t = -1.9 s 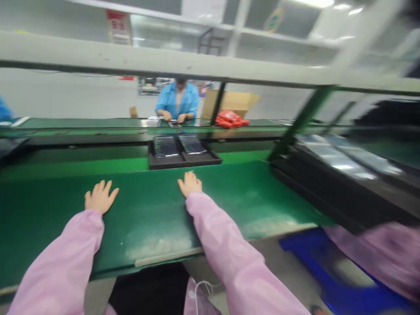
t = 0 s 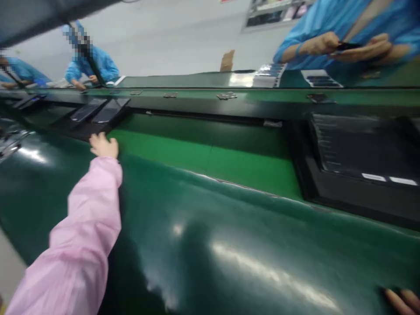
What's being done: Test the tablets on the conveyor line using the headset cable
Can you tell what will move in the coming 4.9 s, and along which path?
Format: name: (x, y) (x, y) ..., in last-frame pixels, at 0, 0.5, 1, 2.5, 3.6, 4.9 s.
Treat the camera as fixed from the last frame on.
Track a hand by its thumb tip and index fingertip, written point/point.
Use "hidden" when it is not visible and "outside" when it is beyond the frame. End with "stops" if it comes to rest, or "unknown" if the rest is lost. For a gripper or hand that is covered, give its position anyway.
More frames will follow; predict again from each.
black foam tray with two tablets: (95, 117) hidden hidden hidden outside outside

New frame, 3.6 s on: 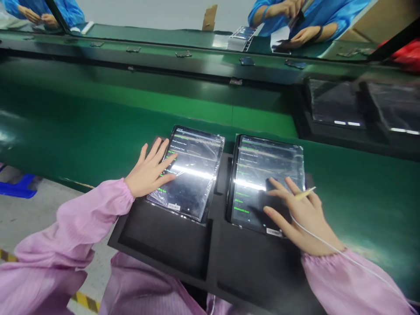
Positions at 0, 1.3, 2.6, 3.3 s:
white headset cable with yellow plug: (322, 241) (340, 303) (323, 313) (390, 200)
black foam tray with two tablets: (220, 210) (220, 213) (218, 215) (296, 135)
left hand: (173, 177)/(175, 157) (151, 200)/(168, 185) (145, 256)/(156, 230) (247, 169)/(248, 152)
right hand: (269, 211)/(266, 199) (272, 251)/(269, 247) (266, 305)/(284, 266) (313, 186)/(372, 148)

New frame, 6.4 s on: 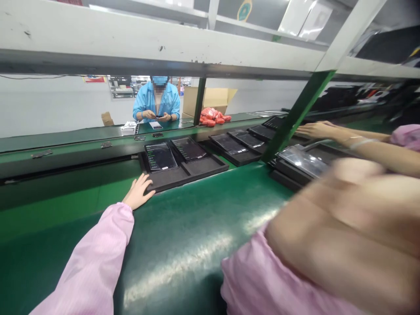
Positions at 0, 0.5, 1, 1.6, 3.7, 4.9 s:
white headset cable with yellow plug: hidden (179, 216) (151, 218) (163, 229) (127, 236) (138, 229)
black foam tray with two tablets: (180, 162) (135, 173) (84, 188) (86, 184) (144, 173) (144, 173)
left hand: (154, 191)/(154, 183) (90, 213)/(88, 206) outside (94, 224)/(91, 208) (112, 242)/(117, 233) (104, 231)/(108, 234)

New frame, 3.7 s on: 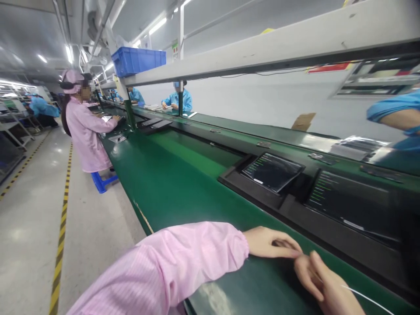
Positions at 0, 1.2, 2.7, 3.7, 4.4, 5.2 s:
white headset cable with yellow plug: (358, 294) (380, 309) outside outside outside outside
left hand: (300, 258)/(305, 255) (299, 240)/(294, 244) (321, 247)/(303, 255) (321, 247)/(303, 256) (324, 249)/(305, 258) (328, 252)/(305, 257)
right hand: (308, 248)/(304, 276) (320, 255)/(317, 253) (340, 253)/(334, 252) (342, 254)/(331, 253) (342, 254)/(332, 254) (344, 256)/(336, 255)

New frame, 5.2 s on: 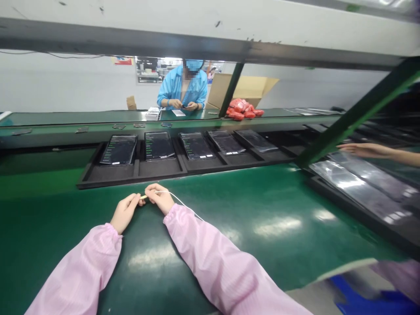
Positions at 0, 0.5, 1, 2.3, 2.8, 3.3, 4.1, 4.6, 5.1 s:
white headset cable with yellow plug: (174, 196) (174, 194) (174, 194) (206, 176) (158, 190) (180, 218) (189, 209) (187, 209) (185, 218)
black foam tray with two tablets: (213, 150) (213, 150) (213, 150) (218, 146) (181, 149) (183, 154) stops
right hand: (144, 191)/(146, 192) (146, 189)/(147, 189) (147, 188)/(147, 190) (191, 166)/(190, 168) (139, 174)/(137, 172) (141, 196)/(136, 194) (152, 195)/(152, 188) (149, 198)/(148, 194) (155, 200)/(157, 194)

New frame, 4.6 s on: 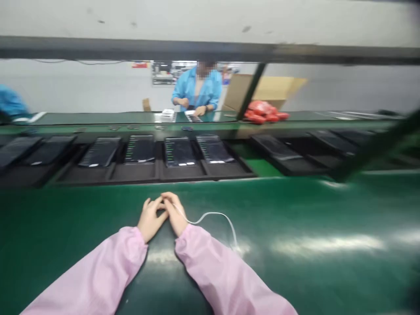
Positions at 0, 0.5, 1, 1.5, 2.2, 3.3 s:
white headset cable with yellow plug: (203, 215) (201, 224) (200, 221) (198, 223) (188, 225) (201, 212)
left hand: (167, 211)/(169, 198) (178, 212)/(172, 197) (177, 214)/(171, 199) (173, 214)/(171, 206) (130, 194)/(129, 191) unknown
right hand: (165, 200)/(163, 196) (170, 202)/(172, 196) (170, 201)/(171, 196) (166, 203)/(167, 200) (162, 201)/(159, 213) (170, 192)/(162, 208)

